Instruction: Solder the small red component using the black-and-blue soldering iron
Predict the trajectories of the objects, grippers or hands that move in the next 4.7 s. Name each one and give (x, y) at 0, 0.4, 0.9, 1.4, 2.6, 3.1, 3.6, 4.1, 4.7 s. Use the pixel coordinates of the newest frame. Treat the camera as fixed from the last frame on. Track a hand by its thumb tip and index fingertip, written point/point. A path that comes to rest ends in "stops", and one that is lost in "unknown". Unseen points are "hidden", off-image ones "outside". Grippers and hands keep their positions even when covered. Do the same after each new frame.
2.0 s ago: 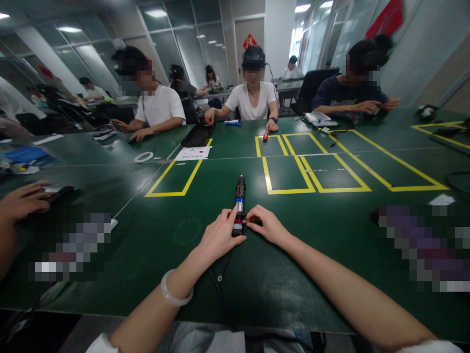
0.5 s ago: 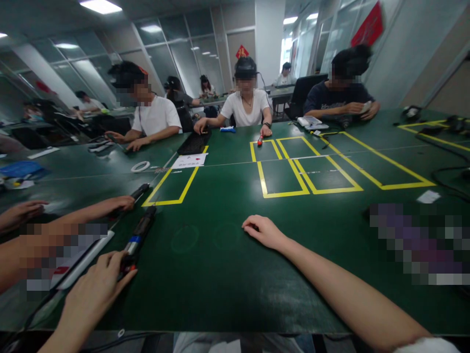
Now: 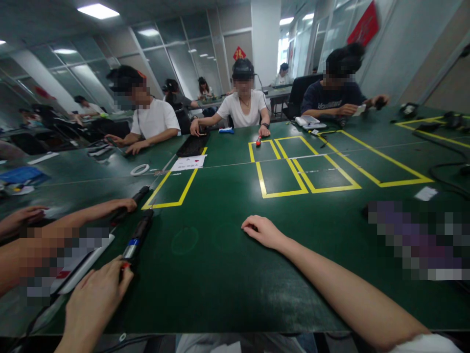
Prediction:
black-and-blue soldering iron: (152, 241) (133, 247) (133, 247) (133, 247) hidden (157, 234) (224, 211) (237, 208) (233, 206)
small red component: (207, 235) (214, 229) (246, 221) (246, 221) (244, 222) (244, 222) (244, 222) (246, 224) (238, 225)
right hand: (246, 230)/(243, 231) (247, 228)/(243, 227) (248, 223)/(246, 221) (248, 220)/(249, 222) (247, 224)/(247, 221) (247, 224)/(246, 222) (247, 224)/(247, 221) (246, 225)/(246, 222) (242, 232)/(237, 224)

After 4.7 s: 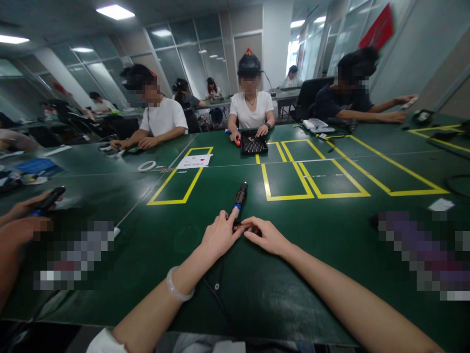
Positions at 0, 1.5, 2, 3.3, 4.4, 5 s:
black-and-blue soldering iron: (238, 207) (142, 237) (138, 240) (138, 240) (136, 243) (188, 224)
small red component: (242, 227) (137, 250) (252, 219) (250, 219) (248, 222) (249, 223)
left hand: (242, 228)/(238, 209) (148, 250)/(145, 249) (252, 222)/(256, 207) (247, 219)/(248, 212) (130, 277)/(133, 251) (191, 255)/(187, 233)
right hand: (246, 234)/(241, 226) (248, 234)/(245, 234) (252, 227)/(249, 217) (253, 223)/(252, 220) stops

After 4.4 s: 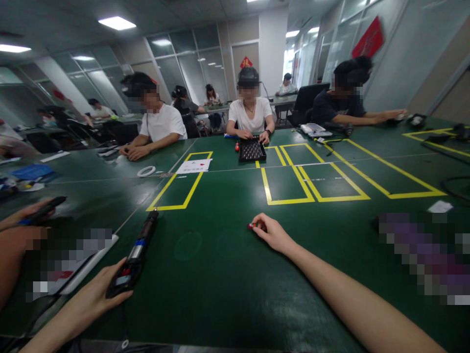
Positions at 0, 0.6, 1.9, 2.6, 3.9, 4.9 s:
black-and-blue soldering iron: (137, 250) (190, 230) (243, 214) (243, 209) (133, 247) (134, 248)
small red component: (250, 227) (251, 228) (251, 230) (246, 230) (128, 274) (255, 223)
left hand: (129, 286)/(133, 259) (192, 261)/(188, 239) (249, 245)/(243, 220) (249, 230)/(242, 211) (133, 276)/(129, 273) (255, 222)/(260, 214)
right hand: (255, 228)/(253, 226) (255, 230)/(252, 227) (253, 233)/(250, 230) (252, 230)/(248, 231) (251, 235)/(248, 237) (255, 228)/(253, 222)

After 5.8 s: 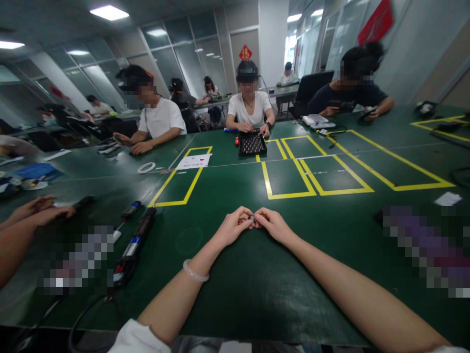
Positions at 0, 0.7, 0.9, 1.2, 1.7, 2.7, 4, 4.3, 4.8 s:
black-and-blue soldering iron: (134, 244) (134, 244) (134, 244) (134, 244) (146, 238) (239, 206) (179, 233) (141, 247) (131, 247)
small red component: (253, 220) (252, 220) (252, 222) (251, 223) (249, 226) (250, 221) (174, 256) (138, 269) (131, 268)
left hand: (253, 220)/(253, 217) (207, 251)/(210, 234) (162, 263)/(162, 240) (121, 296)/(124, 261) (150, 268)/(148, 246) (247, 236)/(240, 213) (178, 256)/(173, 237) (143, 265)/(133, 250) (136, 269)/(130, 270)
right hand: (254, 217)/(254, 220) (254, 221)/(254, 220) (254, 222)/(255, 221) (254, 225)/(254, 223) (253, 227)/(253, 224) (252, 223)/(251, 221) (251, 230)/(245, 230) stops

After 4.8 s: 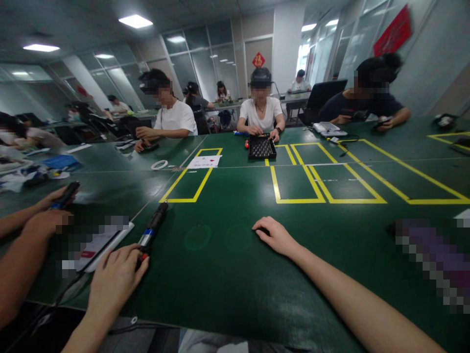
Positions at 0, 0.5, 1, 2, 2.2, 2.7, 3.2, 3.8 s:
black-and-blue soldering iron: (147, 237) (150, 236) (150, 236) (150, 236) (150, 236) (148, 236) (166, 229) (248, 208)
small red component: (144, 257) (209, 226) (260, 219) stops
left hand: (149, 258)/(143, 259) (208, 230)/(212, 225) (262, 218)/(260, 218) (261, 222)/(262, 219) (257, 222)/(258, 216) (150, 261)/(150, 232) (170, 255)/(165, 240) (251, 238)/(242, 220)
right hand: (259, 232)/(254, 232) (259, 231)/(254, 231) (263, 222)/(262, 220) stops

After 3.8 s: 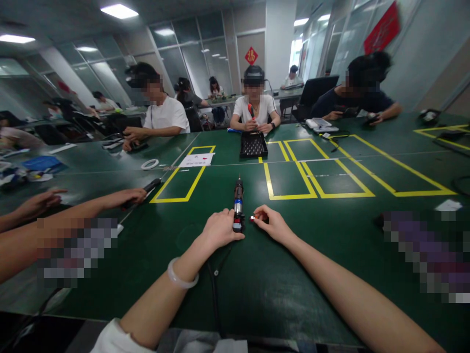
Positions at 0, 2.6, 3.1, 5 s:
black-and-blue soldering iron: (238, 206) (140, 229) stops
right hand: (255, 220)/(255, 217) (250, 232)/(246, 230) (258, 221)/(254, 212) (257, 223)/(254, 219)

